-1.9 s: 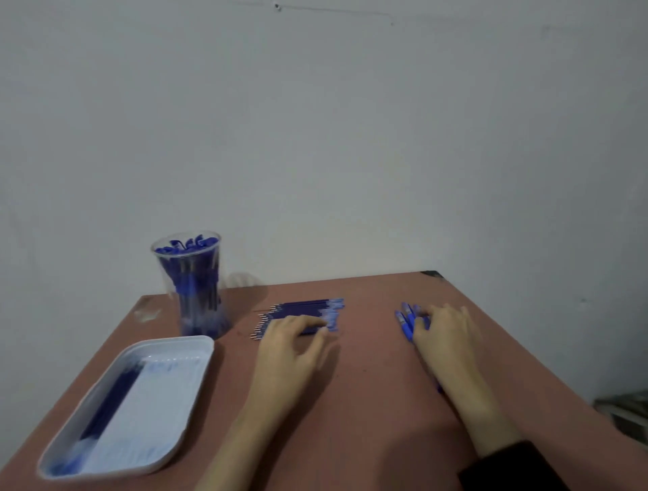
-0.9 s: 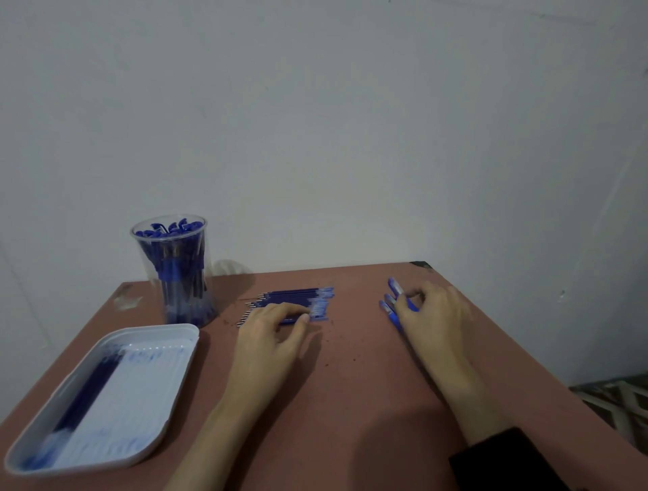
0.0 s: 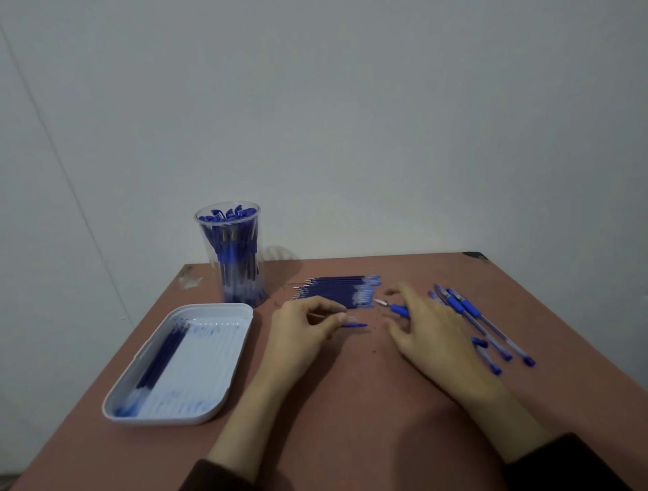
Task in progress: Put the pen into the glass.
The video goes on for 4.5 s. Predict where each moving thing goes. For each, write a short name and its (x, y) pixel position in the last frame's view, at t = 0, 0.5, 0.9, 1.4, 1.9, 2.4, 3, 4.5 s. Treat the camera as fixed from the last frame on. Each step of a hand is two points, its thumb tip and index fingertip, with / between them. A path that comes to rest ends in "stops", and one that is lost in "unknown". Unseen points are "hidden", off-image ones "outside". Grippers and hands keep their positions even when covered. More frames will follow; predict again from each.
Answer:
blue gel pen: (427, 322) (397, 334) (385, 332) (397, 315) (416, 311) (406, 321) (412, 315) (411, 324)
clear pen cap with blue clip: (344, 323) (377, 373) stops
metal pen nose cone: (381, 303) (364, 288) (352, 290) (363, 282) (365, 333) (362, 350) stops
blue ink refill: hidden hidden hidden hidden hidden (359, 306) (357, 318) (330, 308)
left hand: (346, 316)/(350, 312) (364, 299)/(373, 296) (364, 289)/(364, 291) (355, 297)/(348, 272) (367, 328)/(368, 320) (364, 314)/(362, 304) (346, 316)/(352, 309) (328, 297)/(325, 290)
right hand: (382, 314)/(379, 290) (376, 299)/(359, 307) (362, 302)/(348, 312) (371, 297)/(367, 291) (383, 296)/(382, 290) (372, 313)/(370, 304) (379, 317)/(369, 309) (374, 313)/(366, 302)

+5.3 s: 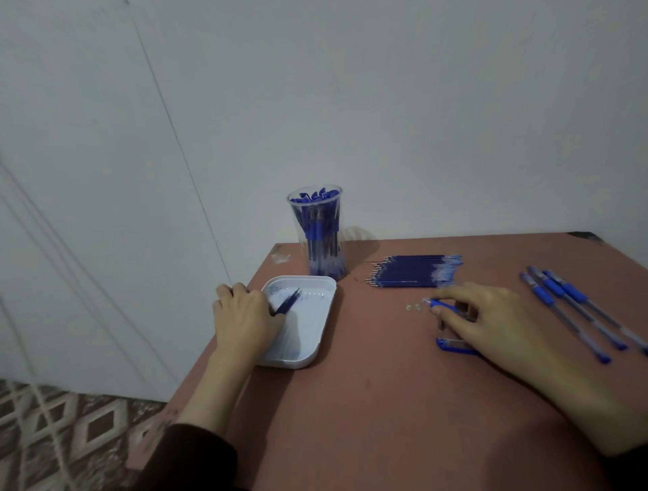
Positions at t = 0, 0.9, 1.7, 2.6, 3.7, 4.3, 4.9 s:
blue gel pen: (466, 314) (491, 296) (490, 300) (488, 302) (493, 293) (476, 295) (473, 303)
metal pen nose cone: (440, 325) (440, 325) (440, 325) (440, 325) (434, 274) (439, 260) (439, 267)
blue ink refill: (281, 309) (379, 264) (394, 269) (411, 272) (488, 292) hidden hidden
left hand: (277, 309)/(264, 306) (370, 256)/(376, 259) (401, 265)/(393, 256) (419, 271)/(414, 263) (430, 275)/(433, 266) (438, 273)/(437, 263) (451, 265)/(452, 266)
right hand: (436, 305)/(429, 297) (459, 288)/(451, 280) (447, 294)/(443, 284) (448, 292)/(442, 283) (454, 284)/(446, 274) (452, 271)/(440, 271) (446, 274)/(434, 281)

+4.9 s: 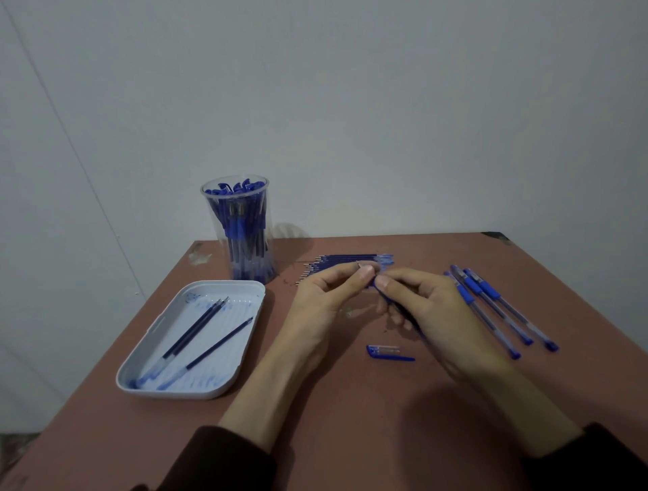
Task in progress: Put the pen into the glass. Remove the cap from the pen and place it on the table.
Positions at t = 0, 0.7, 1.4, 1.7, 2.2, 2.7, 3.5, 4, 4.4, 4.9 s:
blue gel pen: (403, 309) (418, 297) (419, 295) (416, 296) (412, 296) (401, 288) (211, 139) (242, 219) hidden hidden
clear pen cap with blue clip: (389, 352) (389, 352) (359, 298) (358, 298) (359, 298) (354, 277) (192, 95) (237, 182) hidden hidden
metal pen nose cone: (370, 270) (400, 242) (371, 296) (361, 295) (361, 296) (354, 274) hidden hidden hidden hidden
left hand: (381, 268)/(383, 269) (403, 338)/(399, 311) (372, 301)/(373, 289) (372, 301)/(373, 291) (372, 302)/(372, 290) (364, 285)/(359, 261) (198, 104)/(195, 84) (240, 158)/(228, 187) (313, 185)/(308, 194) (352, 287)/(357, 273)
right hand: (377, 278)/(364, 286) (405, 262)/(390, 254) (392, 301)/(376, 293) (386, 300)/(379, 296) (384, 299)/(377, 297) (380, 285)/(370, 276) (370, 309)/(359, 281) (365, 311)/(356, 286) (392, 288)/(387, 270) (513, 279)/(509, 278)

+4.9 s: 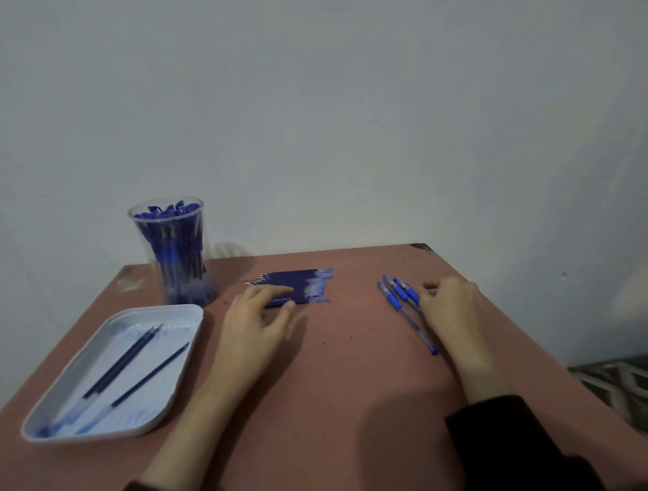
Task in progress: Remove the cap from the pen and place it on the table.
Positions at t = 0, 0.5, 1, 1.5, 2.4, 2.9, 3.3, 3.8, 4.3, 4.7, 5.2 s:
blue gel pen: (425, 309) (399, 279) (344, 323) (344, 325) (347, 310) (318, 317) (340, 299) (338, 308) (356, 297) (353, 305) (347, 308)
clear pen cap with blue clip: (402, 285) (375, 255) (311, 319) (300, 312) (324, 357) stops
metal pen nose cone: hidden hidden hidden hidden (309, 287) (285, 283) (311, 271) (294, 298) (298, 332) (301, 341) (301, 341)
blue ink refill: hidden hidden hidden hidden hidden hidden hidden hidden (355, 295) (353, 304) (301, 301)
left hand: (290, 303)/(295, 289) (285, 299)/(289, 281) (297, 312)/(304, 307) (303, 314)/(305, 308) (316, 323)/(321, 318) (298, 287)/(309, 284) (296, 285)/(303, 272) (295, 288)/(296, 289) (307, 324)/(302, 323) (309, 312)/(302, 294) (296, 299)/(298, 291)
right hand: (431, 285)/(429, 284) (398, 270)/(395, 272) (308, 325)/(299, 311) (302, 318)/(294, 302) (324, 299)/(316, 288) (300, 301)/(290, 303) (318, 286)/(318, 279) (312, 308)/(307, 295) (331, 294)/(331, 286) (327, 303)/(323, 293) (319, 311)/(312, 303)

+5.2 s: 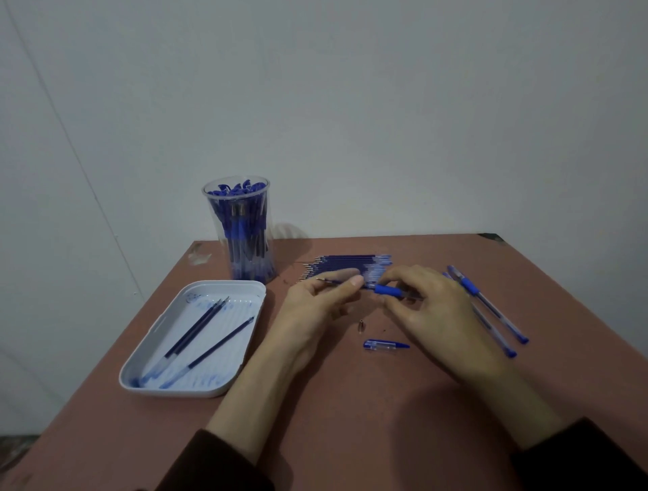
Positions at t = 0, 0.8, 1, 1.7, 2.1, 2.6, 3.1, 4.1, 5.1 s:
blue gel pen: (418, 297) (420, 297) (419, 297) (435, 289) (432, 294) (431, 296) (427, 297) (412, 305) (417, 300)
blue ink refill: (364, 285) (184, 111) (232, 129) (347, 288) stops
blue ink refill: (208, 352) (208, 352) (208, 352) (208, 352) (208, 352) (208, 352) (208, 352) (249, 268) (321, 266)
left hand: (360, 283)/(361, 275) (182, 96)/(182, 86) (229, 113)/(228, 99) (335, 290)/(337, 284) (328, 295)/(338, 285) (326, 295)/(333, 294) (328, 292)/(333, 296) (247, 238)/(245, 232) (311, 261)/(305, 252)
right hand: (383, 298)/(377, 288) (388, 296)/(381, 283) (387, 297)/(381, 285) (402, 277)/(403, 270) (401, 279)/(403, 275) (395, 280)/(401, 279) (394, 281)/(397, 277) (384, 293)/(383, 285) (385, 295)/(377, 282)

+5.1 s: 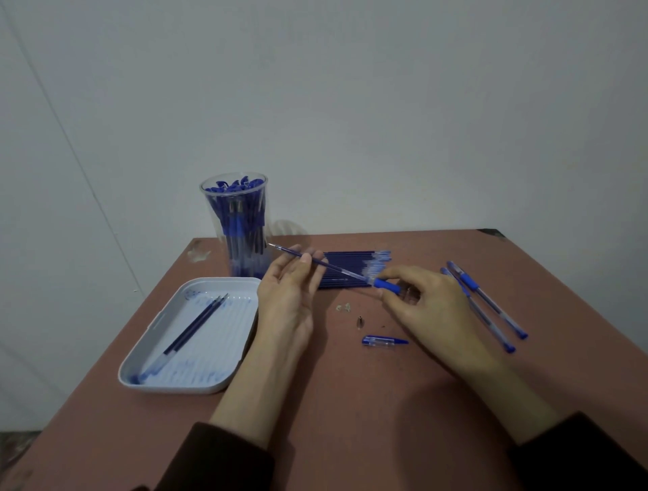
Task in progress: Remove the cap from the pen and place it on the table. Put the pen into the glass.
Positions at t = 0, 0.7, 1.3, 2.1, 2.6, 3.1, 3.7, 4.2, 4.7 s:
blue gel pen: (415, 296) (424, 281) (410, 293) (396, 297) (397, 303) (426, 283) (412, 292) (406, 295) (403, 298)
clear pen cap with blue clip: (384, 341) (384, 341) (384, 341) (384, 341) (384, 341) (386, 341) (355, 290) (357, 298) (353, 298)
metal pen nose cone: (360, 322) (363, 321) (357, 275) (358, 262) (360, 263) (389, 248) (365, 290) (359, 299) (354, 299)
blue ink refill: (319, 262) (420, 278) (405, 292) hidden hidden hidden hidden hidden hidden
left hand: (309, 257)/(303, 248) (369, 321)/(378, 308) (352, 276)/(348, 258) (376, 261)/(384, 261) (373, 266)/(378, 267) (400, 344)/(396, 318) (365, 298)/(362, 282) (374, 305)/(371, 289) (369, 306)/(368, 289)
right hand: (383, 290)/(375, 278) (395, 261)/(390, 257) (377, 287)/(372, 277) (369, 276)/(358, 281) (374, 273)/(359, 283) (400, 260)/(393, 257) (386, 293)/(375, 284) (381, 296)/(377, 271) (375, 298)/(374, 277)

